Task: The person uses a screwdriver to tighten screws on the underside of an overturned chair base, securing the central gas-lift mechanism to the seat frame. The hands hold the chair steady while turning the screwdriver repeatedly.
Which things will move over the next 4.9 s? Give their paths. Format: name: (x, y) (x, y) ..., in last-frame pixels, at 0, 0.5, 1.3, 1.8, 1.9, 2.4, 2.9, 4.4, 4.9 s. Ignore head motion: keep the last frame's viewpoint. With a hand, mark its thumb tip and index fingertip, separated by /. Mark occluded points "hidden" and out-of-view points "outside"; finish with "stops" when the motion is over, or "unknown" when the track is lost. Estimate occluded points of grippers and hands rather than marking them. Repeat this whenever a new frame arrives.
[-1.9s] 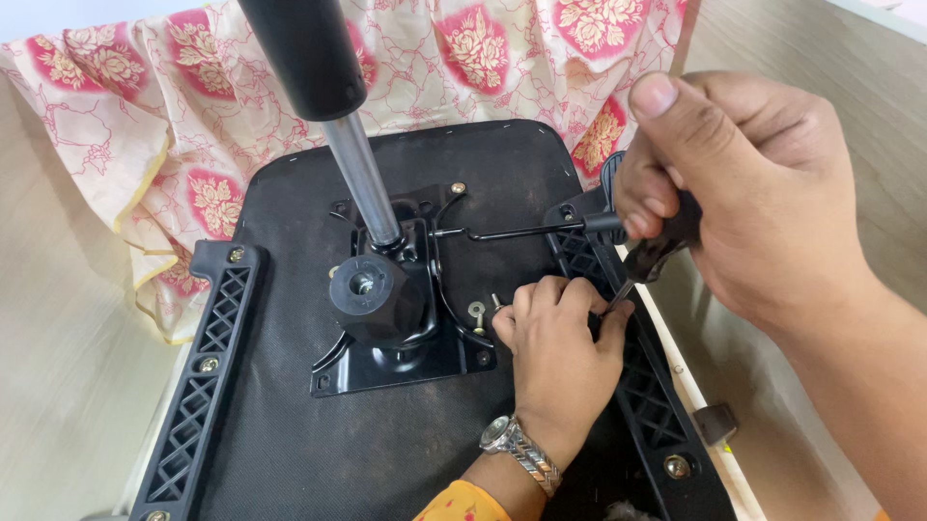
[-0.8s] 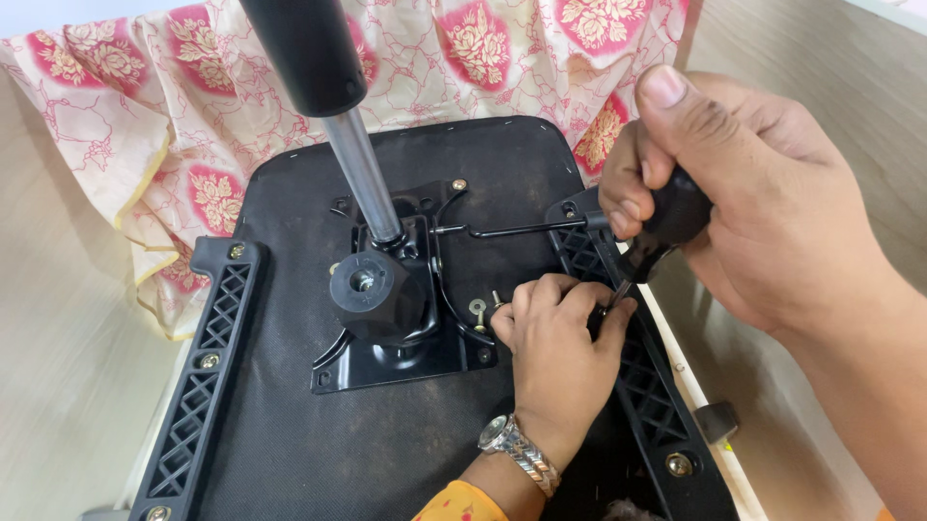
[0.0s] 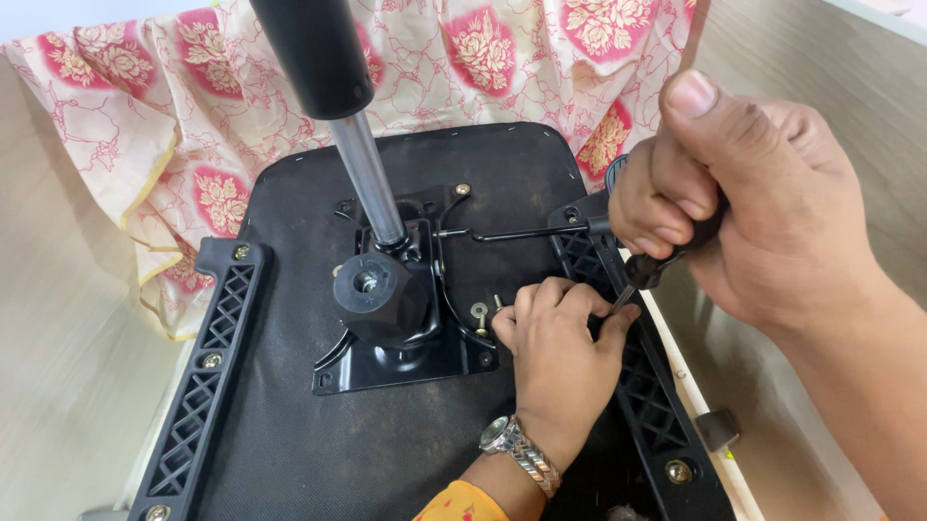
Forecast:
black-handled screwdriver: (655, 260) (656, 243) (633, 263) (647, 282) (653, 284) (629, 271) (663, 262) (635, 261) (640, 243)
right hand: (705, 92)/(714, 212) (649, 106)/(677, 159) (595, 178)/(609, 216) (620, 170)/(660, 266) (617, 183)/(665, 269) (623, 179)/(617, 216) (713, 121)/(719, 227) (660, 171)/(639, 238) (682, 105)/(658, 177)

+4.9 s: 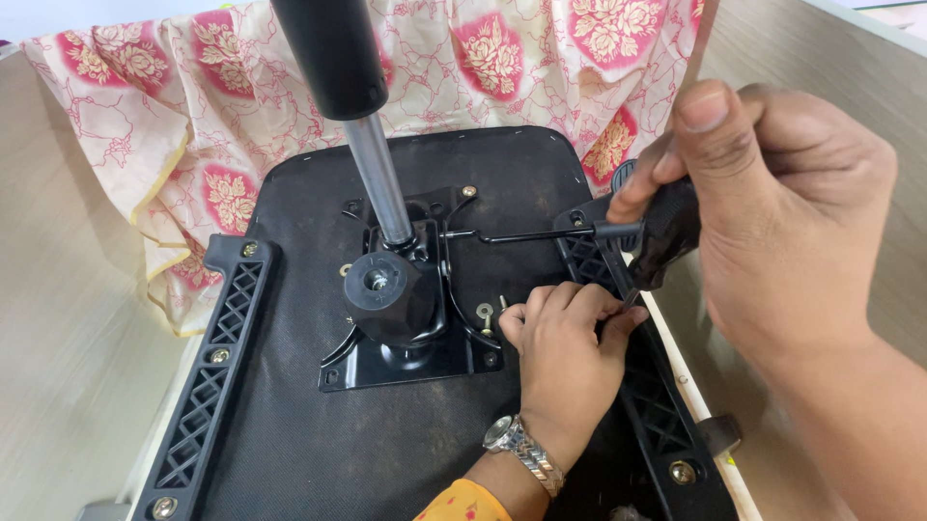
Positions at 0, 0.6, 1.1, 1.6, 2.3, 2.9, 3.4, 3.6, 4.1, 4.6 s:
black-handled screwdriver: (659, 249) (665, 267) (677, 255) (679, 268) (682, 244) (690, 261) (689, 253) (688, 252) (656, 282) (665, 293)
right hand: (707, 114)/(677, 184) (650, 144)/(673, 216) (701, 120)/(703, 198) (683, 158)/(732, 236) (791, 88)/(722, 173) (764, 105)/(739, 219) (736, 121)/(735, 169) (739, 144)/(752, 197) (660, 212)/(660, 248) (636, 182)/(638, 259)

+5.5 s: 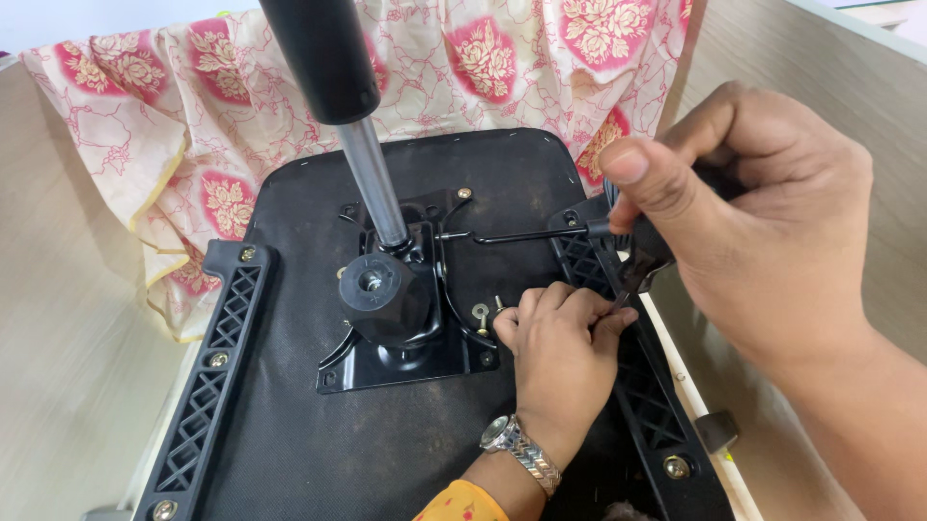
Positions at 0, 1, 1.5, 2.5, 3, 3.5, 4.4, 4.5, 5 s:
black-handled screwdriver: (646, 253) (649, 248) (646, 272) (663, 235) (648, 234) (662, 251) (680, 254) (693, 279) (684, 266)
right hand: (629, 155)/(663, 197) (688, 141)/(667, 210) (630, 179)/(646, 265) (731, 89)/(684, 175) (688, 136)/(678, 156) (663, 174)/(677, 198) (679, 153)/(683, 233) (668, 200)/(690, 290) (745, 152)/(747, 247)

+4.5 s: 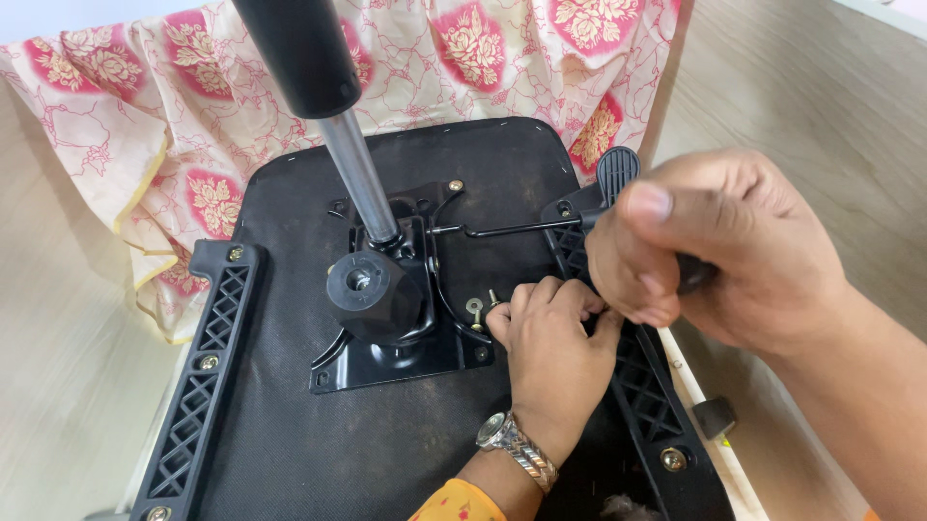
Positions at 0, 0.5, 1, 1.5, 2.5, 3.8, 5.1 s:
black-handled screwdriver: (684, 275) (674, 261) (652, 221) (665, 243) (674, 264) (671, 232) (649, 241)
right hand: (656, 194)/(681, 286) (735, 142)/(738, 241) (699, 81)/(673, 112) (702, 160)/(686, 194) (751, 207)/(733, 247) (728, 147)/(696, 184) (734, 143)/(668, 205)

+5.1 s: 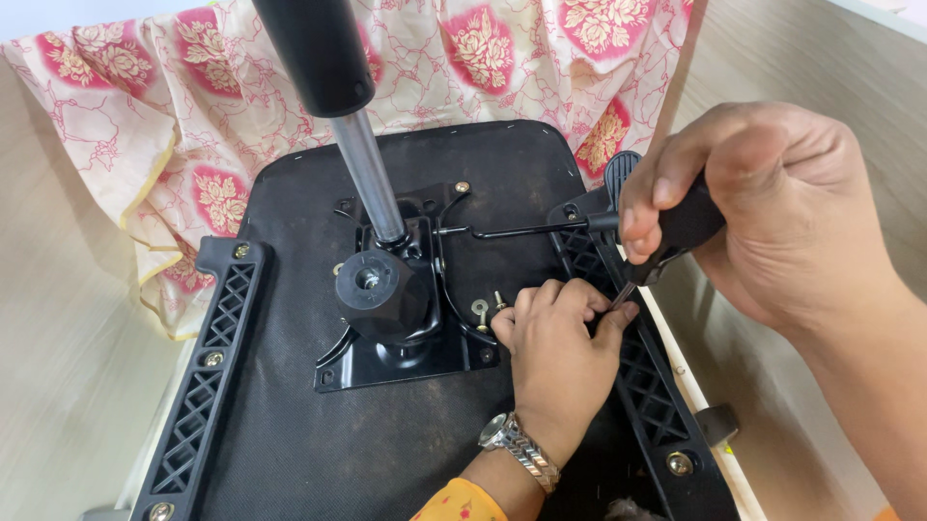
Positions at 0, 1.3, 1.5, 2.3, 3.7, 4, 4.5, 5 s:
black-handled screwdriver: (666, 243) (678, 251) (687, 255) (657, 237) (669, 259) (646, 249) (677, 268) (662, 239)
right hand: (759, 145)/(685, 207) (707, 164)/(706, 182) (718, 187)/(724, 198) (731, 122)/(680, 176) (754, 125)/(732, 250) (684, 149)/(680, 180) (717, 154)/(714, 212) (708, 107)/(709, 160)

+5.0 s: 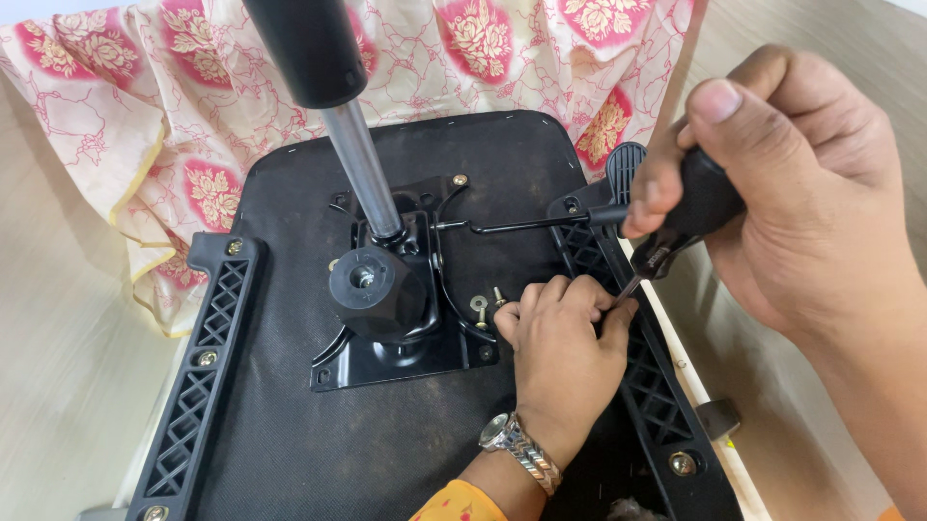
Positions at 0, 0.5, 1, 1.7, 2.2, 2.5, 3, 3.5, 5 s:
black-handled screwdriver: (671, 234) (687, 261) (662, 243) (673, 233) (670, 244) (657, 242) (670, 251) (663, 257) (676, 247)
right hand: (720, 97)/(720, 153) (727, 139)/(724, 207) (705, 119)/(681, 181) (727, 109)/(709, 160) (742, 107)/(702, 216) (739, 135)/(670, 171) (709, 113)/(678, 209) (713, 207)/(663, 224) (719, 138)/(702, 194)

